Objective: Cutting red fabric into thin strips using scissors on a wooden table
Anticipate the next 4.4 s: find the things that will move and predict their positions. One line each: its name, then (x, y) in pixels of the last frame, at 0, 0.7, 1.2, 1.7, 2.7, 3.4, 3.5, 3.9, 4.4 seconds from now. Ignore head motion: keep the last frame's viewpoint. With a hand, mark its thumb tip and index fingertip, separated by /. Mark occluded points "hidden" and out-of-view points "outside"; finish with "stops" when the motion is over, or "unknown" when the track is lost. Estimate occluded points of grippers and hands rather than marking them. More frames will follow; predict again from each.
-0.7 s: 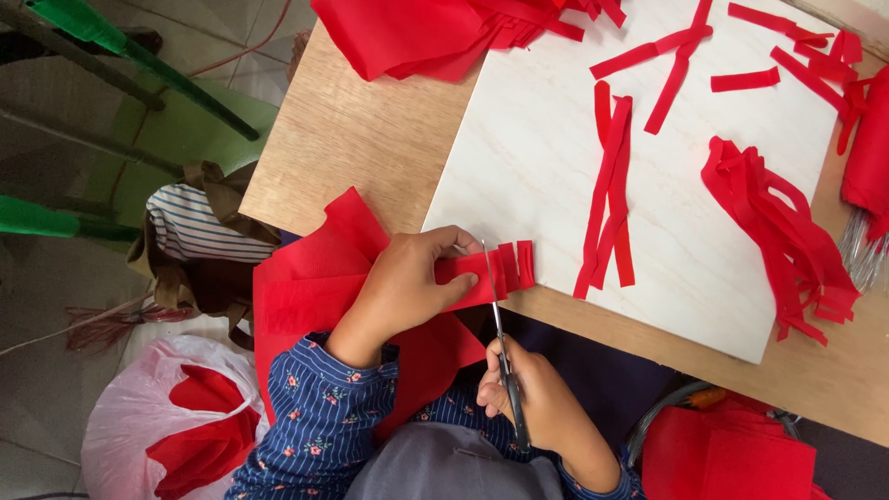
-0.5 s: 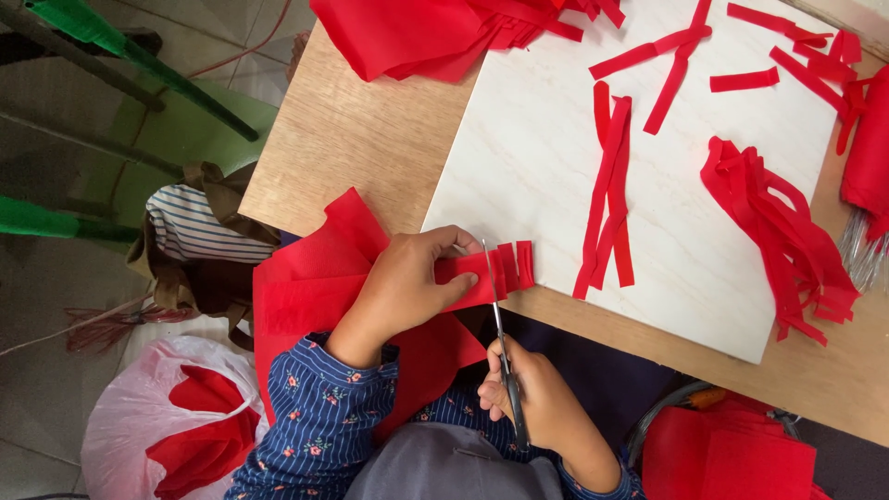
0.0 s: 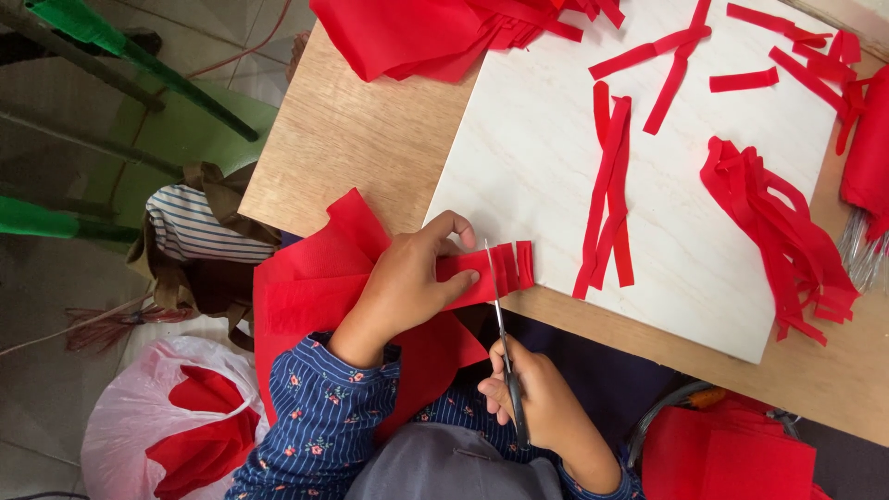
black-handled scissors: (507, 356) (509, 347) (516, 341) (584, 303) (499, 355) (501, 355) (501, 355) (505, 353) (508, 350)
folded red fabric: (382, 289) (381, 295) (376, 299) (387, 312) (390, 294) stops
left hand: (471, 274)/(467, 250) (472, 278)/(463, 270) (467, 288)/(454, 279) (469, 313)/(462, 292) (454, 277)/(453, 271) (454, 276)/(452, 272) (455, 276)/(452, 272) (458, 271)/(452, 273) (460, 278)/(458, 275)
right hand: (480, 381)/(496, 377) (481, 371)/(502, 373) (488, 366)/(506, 365) (502, 325)/(540, 328) (467, 390)/(487, 369) (467, 385)/(489, 375) (469, 382)/(490, 376) (476, 380)/(498, 378) (481, 378)/(502, 377)

